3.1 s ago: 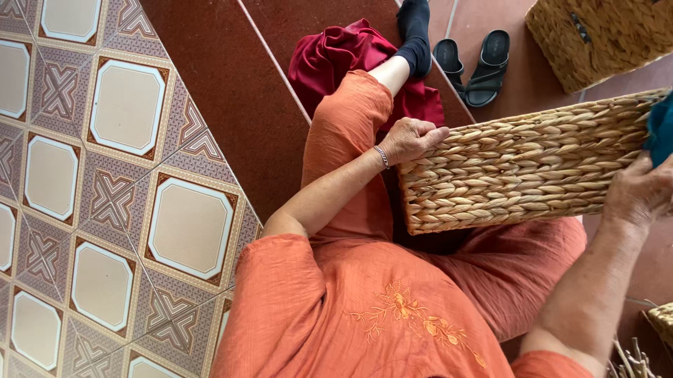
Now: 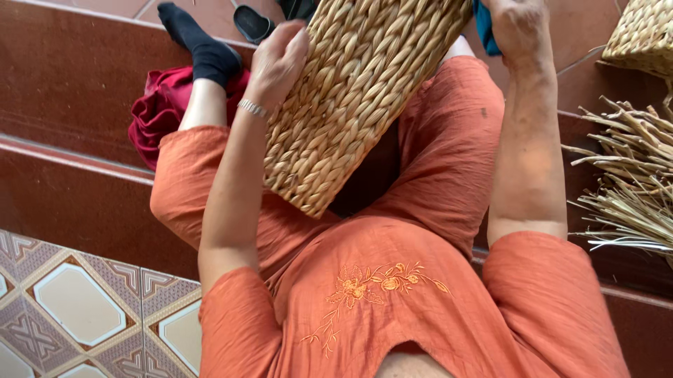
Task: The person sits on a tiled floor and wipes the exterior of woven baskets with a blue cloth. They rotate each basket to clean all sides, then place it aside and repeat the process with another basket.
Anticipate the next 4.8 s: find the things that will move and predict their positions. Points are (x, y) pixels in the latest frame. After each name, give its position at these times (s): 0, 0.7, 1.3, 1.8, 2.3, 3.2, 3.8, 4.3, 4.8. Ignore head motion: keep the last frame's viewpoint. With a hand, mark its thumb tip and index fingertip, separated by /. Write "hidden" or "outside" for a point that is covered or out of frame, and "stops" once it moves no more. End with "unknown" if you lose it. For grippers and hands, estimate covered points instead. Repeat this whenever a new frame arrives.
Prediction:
blue cloth: hidden (583, 67) (405, 40) (349, 143) outside outside outside (549, 75) (515, 205)
woven rectangular basket: (352, 89) (400, 71) (373, 103) (370, 64) (354, 80) (321, 92) (278, 80) (280, 59) (330, 29)
left hand: (303, 36)/(301, 28) (314, 81)/(314, 89) (324, 139)/(330, 131) (294, 122)/(308, 139) (315, 136)/(320, 146) (233, 147)/(243, 152) (181, 133)/(190, 158) (176, 108)/(194, 131) (219, 45)/(235, 68)

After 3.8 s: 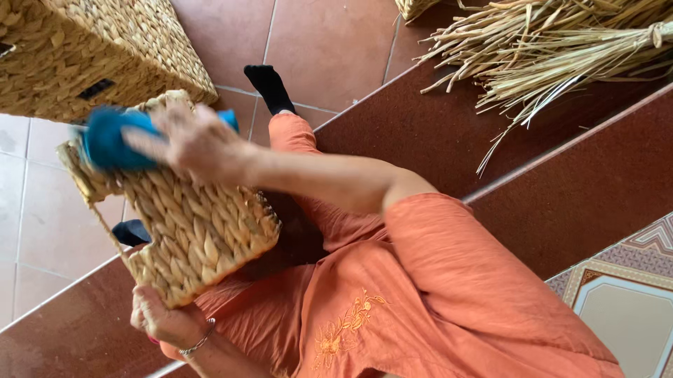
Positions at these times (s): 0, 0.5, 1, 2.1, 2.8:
blue cloth: (121, 139) (336, 59) (443, 138) (433, 101) (471, 72)
woven rectangular basket: (179, 205) (178, 189) (186, 149) hidden outside
left hand: (140, 288)/(160, 300) (135, 276)/(158, 282) (127, 216)/(150, 221) unknown
right hand: (161, 150)/(122, 134) (352, 90)/(346, 56) (427, 139)/(435, 120) (433, 116)/(441, 98) (472, 79)/(473, 72)

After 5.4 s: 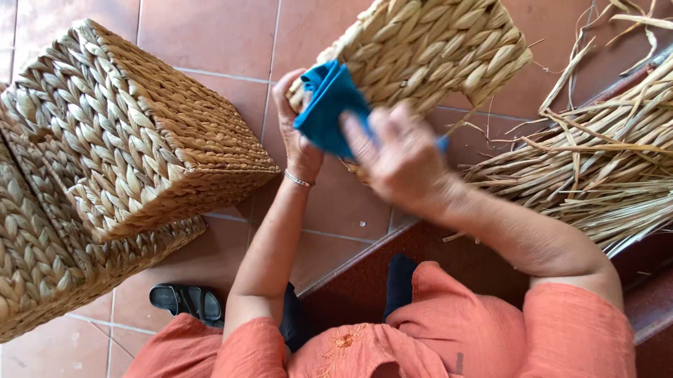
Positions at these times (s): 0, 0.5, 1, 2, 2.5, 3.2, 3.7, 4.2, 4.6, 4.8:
blue cloth: (332, 107) (355, 57) outside (313, 147) outside outside (318, 66) (308, 121) outside outside
woven rectangular basket: (415, 63) (387, 84) (364, 81) (370, 57) (365, 87) (365, 78) (376, 47) (374, 41) (359, 76) (355, 94)
left hand: (312, 90)/(301, 67) (317, 116)/(291, 92) (321, 119)/(301, 95) (276, 124)/(281, 95) (275, 126)/(280, 100) (285, 121)/(284, 98) (294, 107)/(294, 87) (280, 116)/(282, 91) (282, 135)/(282, 111) (265, 162)/(268, 137)
right hand: (372, 140)/(358, 112) (403, 106)/(387, 72) outside (347, 168)/(328, 141) outside outside (364, 79)/(340, 45) (348, 146)/(323, 118) outside outside

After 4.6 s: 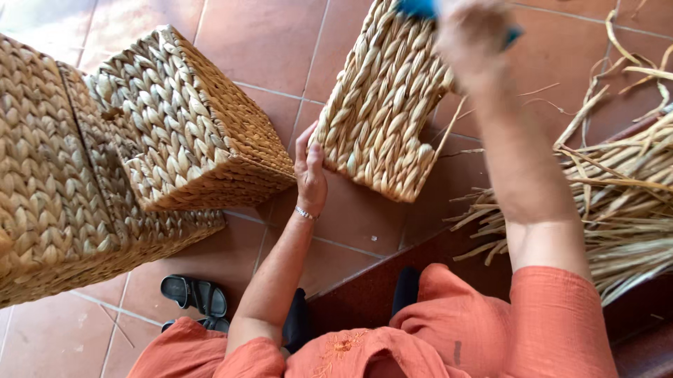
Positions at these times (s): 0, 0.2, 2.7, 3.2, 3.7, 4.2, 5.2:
blue cloth: (423, 8) (442, 20) hidden (333, 217) (371, 155) (410, 90) hidden
woven rectangular basket: (391, 100) (385, 116) (371, 181) (379, 167) (358, 164) (364, 155) (367, 169)
left hand: (314, 146)/(315, 126) (295, 168)/(299, 147) (304, 201)/(291, 192) (299, 204)/(286, 193) (278, 212)/(275, 203) (279, 210)/(276, 202) (296, 206)/(291, 195)
right hand: (453, 12)/outside (453, 26)/(452, 24) unknown

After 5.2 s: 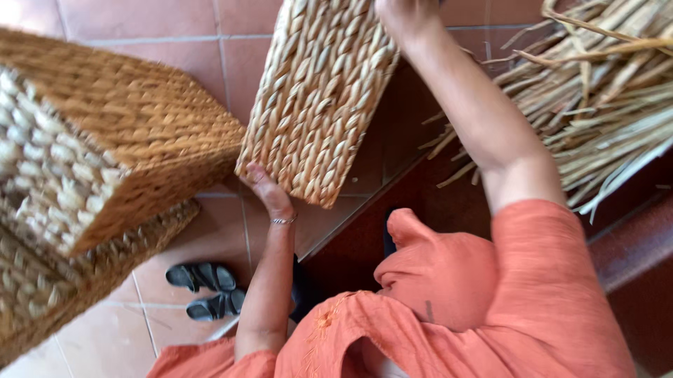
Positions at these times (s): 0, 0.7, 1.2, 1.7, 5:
woven rectangular basket: (321, 94) (328, 107) (335, 96) (326, 88) (300, 24)
left hand: (254, 164)/(247, 152) (255, 156)/(243, 153) (246, 172)/(263, 152) (257, 117)/(265, 107) (206, 55)/(221, 30)

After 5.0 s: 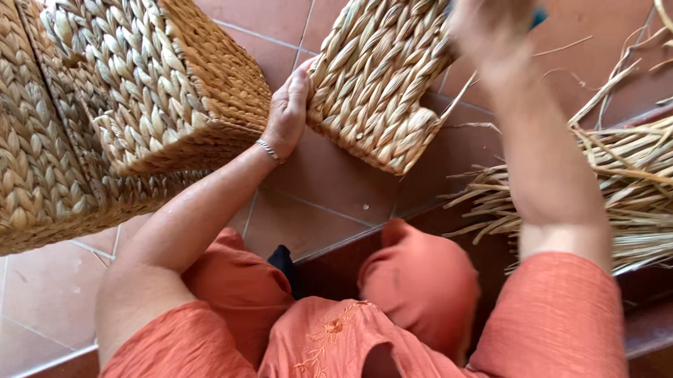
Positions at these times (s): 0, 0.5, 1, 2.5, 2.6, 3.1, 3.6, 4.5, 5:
blue cloth: hidden (339, 115) outside (440, 12) (437, 6) outside (394, 19) outside (338, 88)
woven rectangular basket: (163, 84) (163, 84) (163, 84) (198, 124) (177, 123) (130, 98) stops
woven rectangular basket: (384, 79) (426, 62) (410, 87) (399, 92) (393, 91) (392, 77) (423, 72) (403, 69) (426, 54)
left hand: (303, 73)/(320, 59) (310, 76)/(320, 54) (356, 109)/(337, 52) (123, 106)/(111, 109) (108, 109)/(94, 107) (258, 103)/(223, 60) (337, 106)/(340, 65) (323, 110)/(327, 72) (320, 107)/(328, 75)

